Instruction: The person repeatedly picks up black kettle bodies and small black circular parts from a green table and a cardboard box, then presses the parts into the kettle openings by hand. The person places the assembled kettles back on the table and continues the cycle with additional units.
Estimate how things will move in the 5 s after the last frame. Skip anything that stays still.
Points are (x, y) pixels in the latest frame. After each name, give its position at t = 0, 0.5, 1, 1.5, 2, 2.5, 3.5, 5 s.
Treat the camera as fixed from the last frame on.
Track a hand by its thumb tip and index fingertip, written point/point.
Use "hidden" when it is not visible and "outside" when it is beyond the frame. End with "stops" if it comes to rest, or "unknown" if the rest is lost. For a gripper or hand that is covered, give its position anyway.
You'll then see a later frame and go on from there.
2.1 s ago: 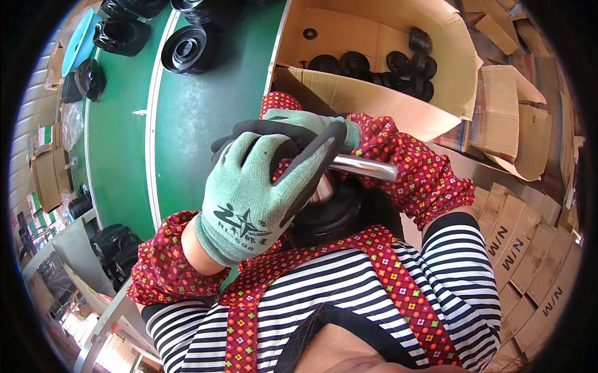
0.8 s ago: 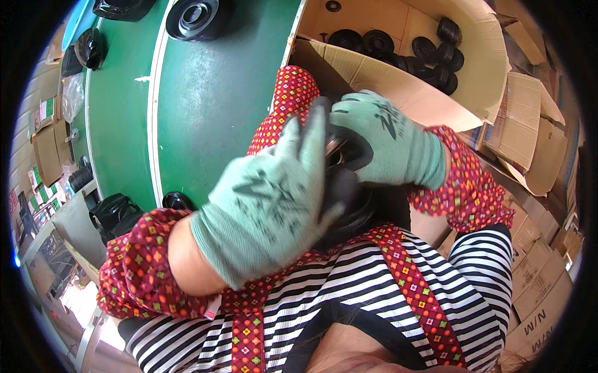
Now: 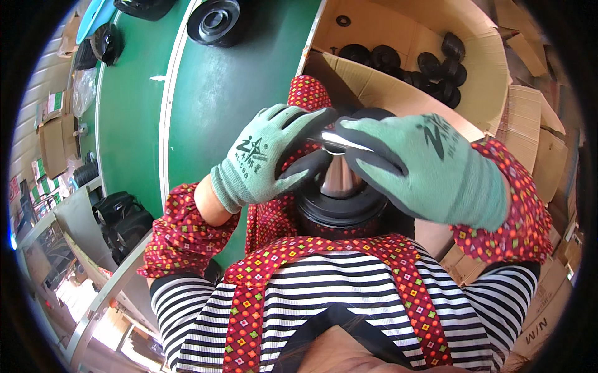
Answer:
metal T-handle wrench: (340, 157) (227, 115) (211, 183) stops
black kettle body: (340, 224) (340, 224) (340, 224) (337, 215) (349, 212) (343, 213) (287, 171) (217, 168)
round black kettle base cap: (341, 194) (341, 194) (341, 194) (335, 176) (352, 172) (349, 171) (256, 96) (256, 96)
round black kettle base cap: (214, 21) (214, 21) (214, 21) (214, 21) (214, 21) (214, 21) (214, 21) (267, 16)
left hand: (308, 162)/(327, 115) (204, 121)/(211, 116) (165, 186)/(141, 174) (249, 150)/(262, 101) (225, 160)/(276, 109) (263, 131)/(287, 78) (239, 212)/(238, 211) (250, 171)/(255, 142)
right hand: (359, 169)/(344, 132) (371, 122)/(354, 81) (512, 154)/(512, 102) (368, 191)/(357, 147) (428, 162)/(410, 133) (352, 212)/(330, 141) (246, 74)/(241, 55) (282, 13)/(295, 11)

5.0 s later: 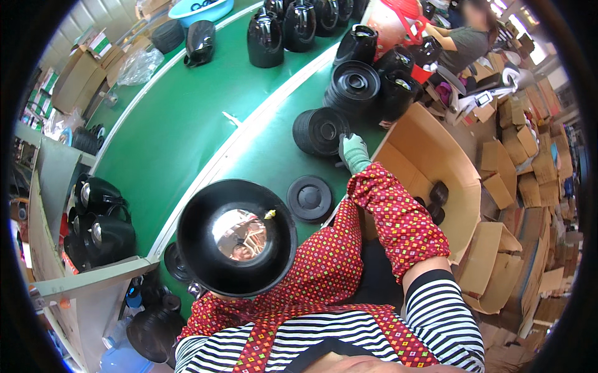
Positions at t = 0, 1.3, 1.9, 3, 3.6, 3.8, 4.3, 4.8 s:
black kettle body: (236, 240) (323, 285) (340, 282) (342, 297) (338, 288) (345, 292) (348, 279) (337, 284)
round black kettle base cap: (327, 131) (400, 299) (405, 283) (404, 303) (414, 309) (394, 289) (408, 288) (395, 290)
left hand: (282, 258)/(284, 234) (311, 307)/(318, 277) (322, 290)/(312, 263) (326, 300)/(328, 273) (311, 292)/(312, 261) (331, 299)/(342, 284) (327, 278)/(327, 250) (321, 282)/(325, 260)
right hand: (338, 135)/(345, 137) (412, 315)/(412, 254) (414, 275)/(389, 247) (399, 287)/(388, 253) (412, 315)/(430, 269) (390, 276)/(386, 248) (416, 276)/(406, 247) (406, 264)/(380, 250)

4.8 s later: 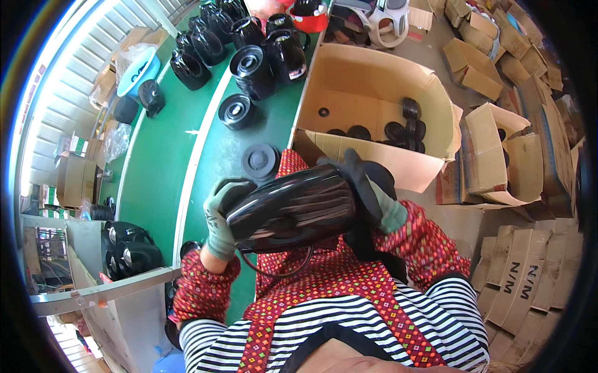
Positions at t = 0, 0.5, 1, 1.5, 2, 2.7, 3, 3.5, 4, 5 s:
metal T-handle wrench: (223, 212) (223, 212) (223, 212) (229, 220) (300, 175) (311, 172) (307, 167) (319, 166) (220, 217) (237, 214)
black kettle body: (292, 211) (290, 200) (334, 205) (331, 234) (298, 224) (298, 224) (298, 224) (298, 224) (326, 218) (172, 105)
round black kettle base cap: (351, 196) (347, 184) (351, 171) (322, 201) (303, 208) (303, 208) (303, 208) (303, 208) (325, 190) hidden
left hand: (259, 206)/(256, 188) (248, 196)/(260, 190) (321, 250)/(324, 226) (234, 238)/(219, 215) (279, 188)/(276, 151) (380, 205)/(376, 178) (346, 237)/(364, 208) (322, 222)/(327, 196) (260, 219)/(256, 197) (170, 108)/(172, 116)
right hand: (339, 164)/(312, 164) (343, 164)/(326, 150) (339, 158)/(336, 157) (334, 205)/(332, 198) (303, 169)/(284, 152) (299, 190)/(287, 193) (304, 192)/(295, 177) (314, 165)/(304, 156) (334, 211)/(334, 184) (268, 156)/(265, 152)

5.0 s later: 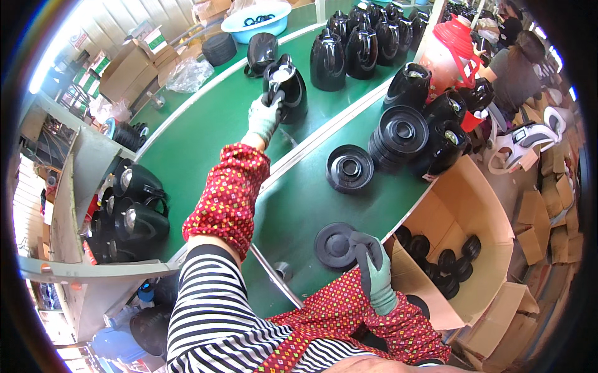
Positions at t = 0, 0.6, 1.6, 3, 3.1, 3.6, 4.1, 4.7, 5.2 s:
black kettle body: (262, 52) (262, 52) (290, 52) (274, 204) (300, 261) outside outside (384, 371) outside
left hand: (281, 93)/(276, 101) (256, 68)/(237, 55) (268, 69)/(260, 52) (244, 217)/(237, 189) (252, 248)/(251, 211) outside/(374, 360) outside/(391, 356) (361, 372)/(389, 343) outside/(390, 347)
right hand: (355, 249)/(355, 239) (358, 216)/(355, 210) (356, 220)/(355, 211) (328, 254)/(339, 202) (353, 284)/(375, 236) (377, 366)/(392, 335) (394, 359)/(394, 329) (389, 351)/(389, 323) (388, 352)/(392, 326)

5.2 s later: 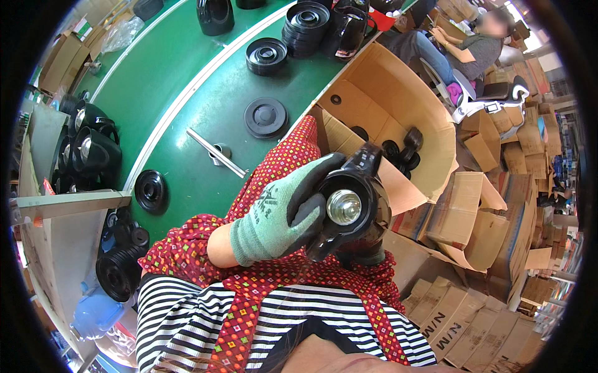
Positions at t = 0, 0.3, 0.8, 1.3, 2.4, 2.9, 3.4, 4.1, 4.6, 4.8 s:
black kettle body: (353, 203) (347, 210) (300, 193) (216, 160) (274, 135) (272, 166) (278, 170) (288, 161) (280, 156) (284, 174)
round black kettle base cap: (266, 54) (266, 54) (266, 54) (266, 57) hidden (343, 158) (349, 167) (346, 149) (342, 151) (340, 174)
left hand: (320, 199)/(334, 155) (306, 203)/(317, 173) (275, 203)/(294, 177) (228, 158)/(241, 132) (265, 147)/(278, 134) (258, 166)/(269, 154) (264, 180)/(270, 155) (250, 167)/(250, 143) (267, 169)/(270, 142) (253, 163)/(255, 136)
right hand: (347, 201)/(341, 176) (364, 203)/(353, 184) (338, 203)/(350, 162) (279, 62)/(293, 66) (320, 144)/(313, 123) (357, 179)/(354, 130) (337, 207)/(348, 139) (350, 139)/(339, 117) (338, 167)/(335, 126) (340, 146)/(315, 139)

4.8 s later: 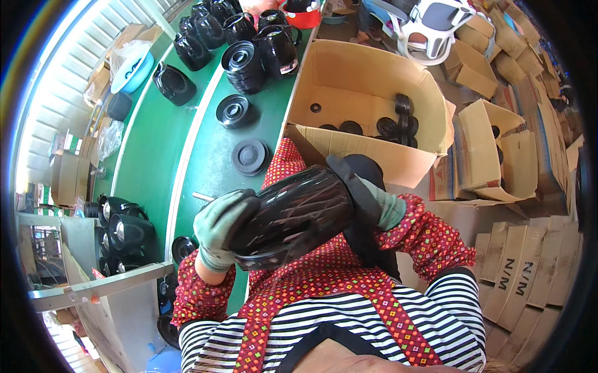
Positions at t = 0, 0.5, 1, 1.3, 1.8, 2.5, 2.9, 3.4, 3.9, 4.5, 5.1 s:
metal T-handle wrench: (205, 198) (205, 198) (205, 198) (205, 198) (205, 198) (205, 198) (205, 198) (205, 198) (228, 192) (309, 122) (330, 109)
black kettle body: (292, 216) (294, 225) (293, 221) (296, 201) (288, 228) (309, 205) (324, 210) (348, 224) (324, 219) (334, 175) (334, 175)
round black kettle base cap: (347, 191) (352, 204) (355, 209) (357, 188) (337, 224) hidden hidden (346, 180) (322, 189) (332, 163) (332, 163)
left hand: (258, 219)/(248, 195) (255, 226)/(259, 201) (260, 219)/(258, 194) (257, 213)/(261, 182) (281, 221)/(289, 197) (277, 216)/(274, 205) (313, 258)/(297, 174) (285, 249)/(285, 214) (217, 211)/(220, 193) (311, 181)/(333, 149) (385, 228)/(392, 200)
right hand: (334, 165)/(309, 167) (337, 158)/(300, 174) (339, 170)/(317, 161) (357, 170)/(330, 151) (336, 268)/(319, 200) (344, 181)/(326, 173) (312, 206)/(303, 177) (341, 188)/(347, 175) (341, 182)/(340, 183) (312, 167)/(301, 155) (314, 180)/(299, 172)

